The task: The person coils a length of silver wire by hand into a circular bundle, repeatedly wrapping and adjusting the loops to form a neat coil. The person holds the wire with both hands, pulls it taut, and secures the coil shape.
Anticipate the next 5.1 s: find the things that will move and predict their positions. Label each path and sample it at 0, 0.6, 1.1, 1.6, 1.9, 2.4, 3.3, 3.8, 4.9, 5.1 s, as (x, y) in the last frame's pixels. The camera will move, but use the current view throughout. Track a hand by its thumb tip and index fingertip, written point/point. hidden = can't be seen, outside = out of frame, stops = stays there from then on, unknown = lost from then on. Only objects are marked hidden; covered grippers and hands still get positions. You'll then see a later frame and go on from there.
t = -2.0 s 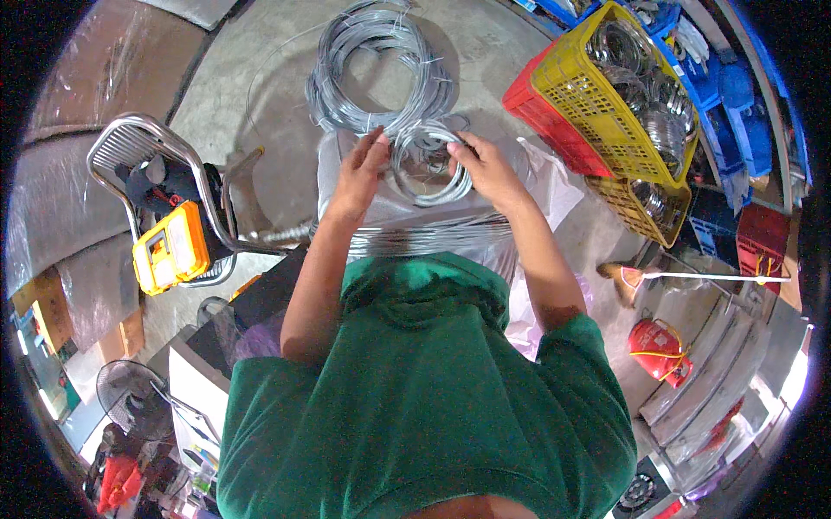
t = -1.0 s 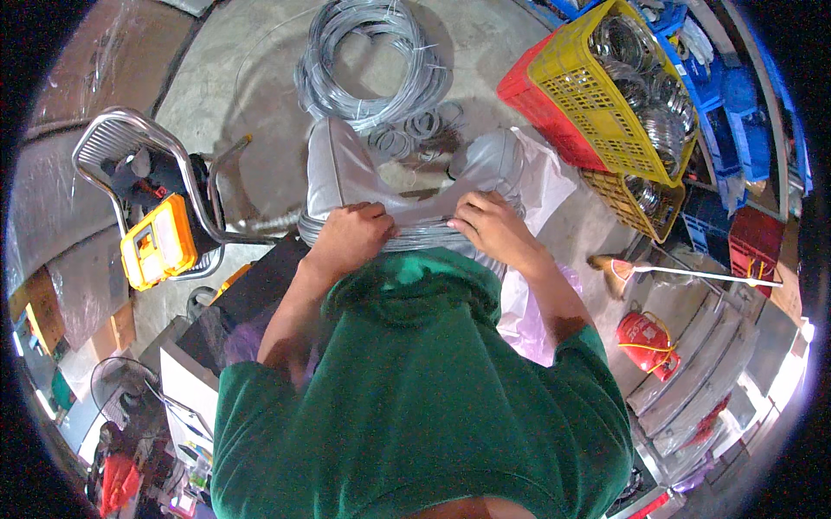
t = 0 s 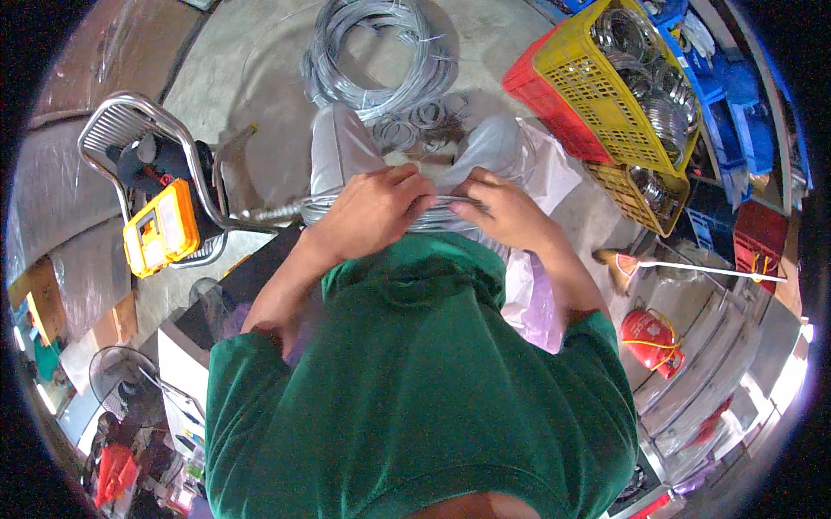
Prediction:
length of silver wire: (443, 200) (571, 7) (596, 81) outside outside (591, 212) (528, 191) (515, 187) (481, 170) (478, 186)
left hand: (424, 205)/(420, 196) (260, 95)/(265, 108) (101, 70)/(137, 66) (154, 22)/(180, 7) outside/(408, 22) (587, 225)/(586, 170) (511, 220)/(522, 137) (505, 220)/(501, 135) (486, 191)/(478, 128) (471, 176)/(470, 143)
right hand: (459, 209)/(464, 199) (775, 162)/(774, 139) unknown

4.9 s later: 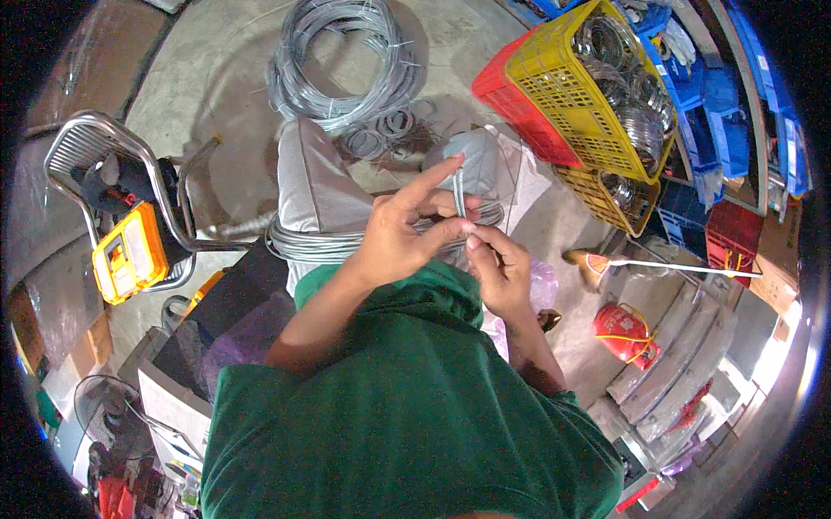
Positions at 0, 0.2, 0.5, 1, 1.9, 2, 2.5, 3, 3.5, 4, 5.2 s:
length of silver wire: (460, 201) (456, 219) (464, 251) (412, 155) (405, 186) (406, 184) (405, 169) (467, 191) (385, 102) hidden (416, 83)
left hand: (466, 226)/(458, 158) (450, 211)/(449, 175) (436, 254)/(441, 244) (338, 233)/(366, 265) (456, 208)/(439, 214) (461, 210)/(440, 221) (430, 158)/(424, 215) (413, 292)/(347, 341) (324, 158)/(342, 189) unknown
right hand: (469, 243)/(462, 237) (471, 243)/(467, 234) (486, 256)/(483, 244) (474, 190)/(465, 177) (466, 226)/(486, 206) (470, 229)/(491, 204) (496, 253)/(493, 236) (469, 189)/(546, 74) (447, 118)/(455, 37) (426, 87)/(386, 75) (445, 251)/(445, 245)

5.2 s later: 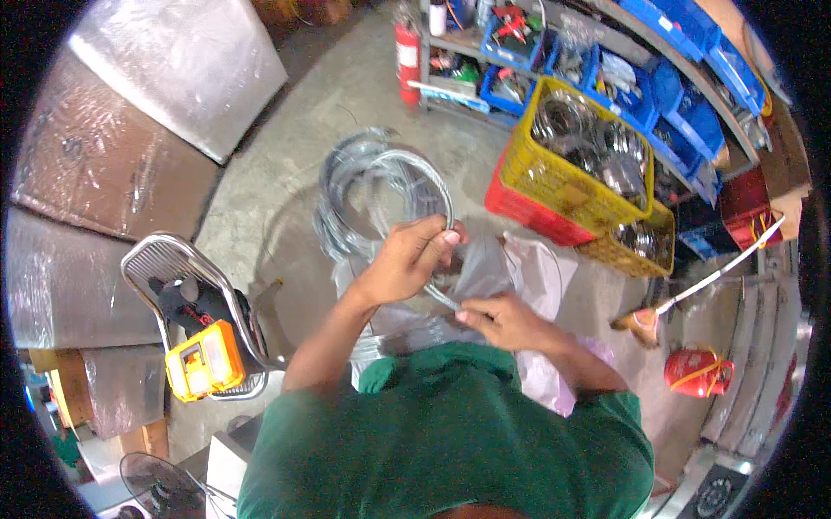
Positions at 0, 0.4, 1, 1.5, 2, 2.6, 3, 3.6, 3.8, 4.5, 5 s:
length of silver wire: (409, 214) (434, 261) (403, 268) (469, 273) (452, 292) (447, 260) (434, 280) (374, 273) (316, 256) (358, 252) (402, 249)
left hand: (452, 236)/(456, 238) (477, 290)/(465, 298) (455, 303)/(434, 312) (426, 321)/(424, 370) (392, 307)/(388, 365) (488, 292)/(466, 298) (471, 304)/(459, 317) (292, 269)/(308, 313) (220, 258)/(238, 310) (270, 242)/(284, 295) (330, 240)/(342, 282)
right hand: (460, 321)/(463, 320) (491, 300)/(509, 289) (544, 251)/(545, 221) (528, 201)/(522, 172) (511, 207)/(502, 195) (464, 338)/(465, 328) (462, 335)/(480, 315) (515, 221)/(519, 206) (514, 201)/(518, 194) (464, 178)/(474, 193) (458, 146)/(456, 160)

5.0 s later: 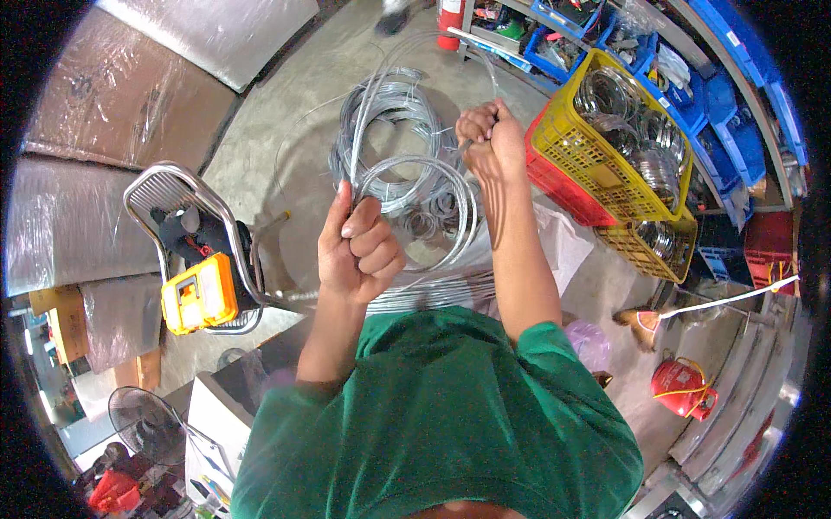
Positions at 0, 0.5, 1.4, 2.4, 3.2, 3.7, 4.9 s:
length of silver wire: (415, 201) (402, 159) (327, 128) (394, 155) (299, 112) (383, 116) (425, 190)
left hand: (333, 182)/(341, 232) (347, 154)/(371, 199) (249, 138)/(263, 176) (315, 155)/(335, 200) (241, 108)/(261, 136) (317, 151)/(347, 174) (359, 169)/(389, 196)
right hand: (496, 98)/(491, 113) (420, 191)/(400, 182) (478, 222)/(485, 226) (456, 158)/(431, 174) (485, 252)/(484, 257) (477, 175)/(461, 176) (479, 192)/(479, 169)

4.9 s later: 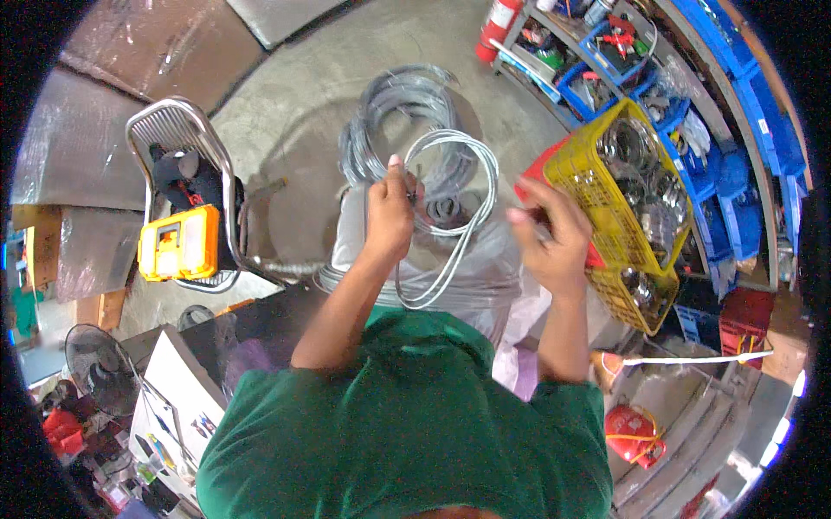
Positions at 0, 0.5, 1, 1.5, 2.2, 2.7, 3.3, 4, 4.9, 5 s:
length of silver wire: (451, 192) (459, 243) (462, 268) (458, 274) (461, 258) (455, 251) (451, 243) (436, 212) (442, 212) (448, 217)
left hand: (391, 154)/(413, 189) (435, 209)/(436, 227) (438, 245)/(442, 269) (447, 251)/(441, 274) (429, 205)/(416, 237) (419, 201)/(414, 230) (419, 197)/(412, 225) (406, 183)/(411, 209) (390, 180)/(401, 208) (395, 189)/(408, 215)
right hand: (507, 207)/(512, 185) (452, 197)/(459, 196) (546, 130)/(545, 138) (541, 141)/(563, 124) (493, 217)/(492, 229) (508, 207)/(496, 221) (487, 203)/(473, 196) (445, 222)/(446, 231) (508, 218)/(484, 223) (497, 218)/(471, 225)

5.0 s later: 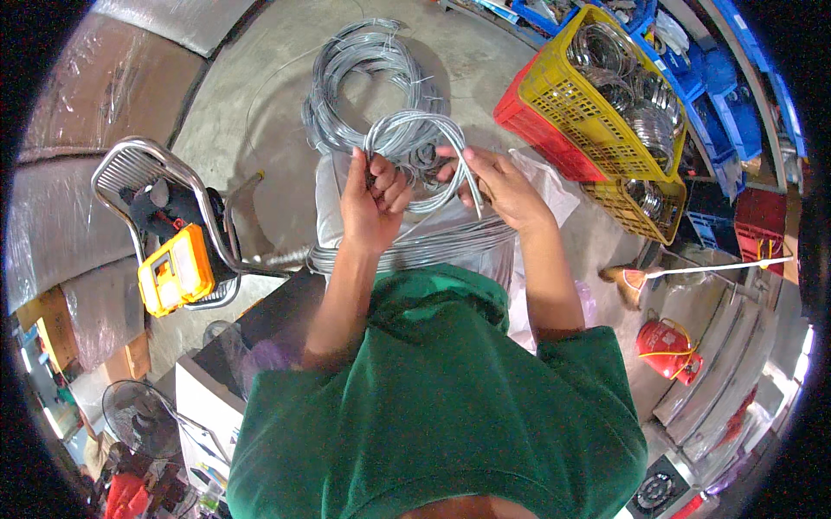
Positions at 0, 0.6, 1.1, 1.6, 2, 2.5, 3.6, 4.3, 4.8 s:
length of silver wire: (415, 162) (426, 170) (423, 175) (432, 182) (445, 186) (429, 202) (416, 211) (418, 210) (419, 199)
left hand: (350, 149)/(371, 173) (361, 187)/(373, 173) (385, 218)/(375, 184) (391, 245)/(408, 216) (374, 238)/(413, 219) (391, 263)/(416, 252) (422, 268)/(433, 236) (408, 177)/(400, 184) (395, 166)/(402, 188)
right hand: (470, 151)/(445, 164) (466, 152)/(452, 164) (459, 155)/(451, 168) (473, 153)/(458, 166) (480, 159)/(463, 174) (460, 168)/(446, 184) (443, 185)/(425, 196) (450, 202)/(463, 201) (455, 186)/(463, 184)

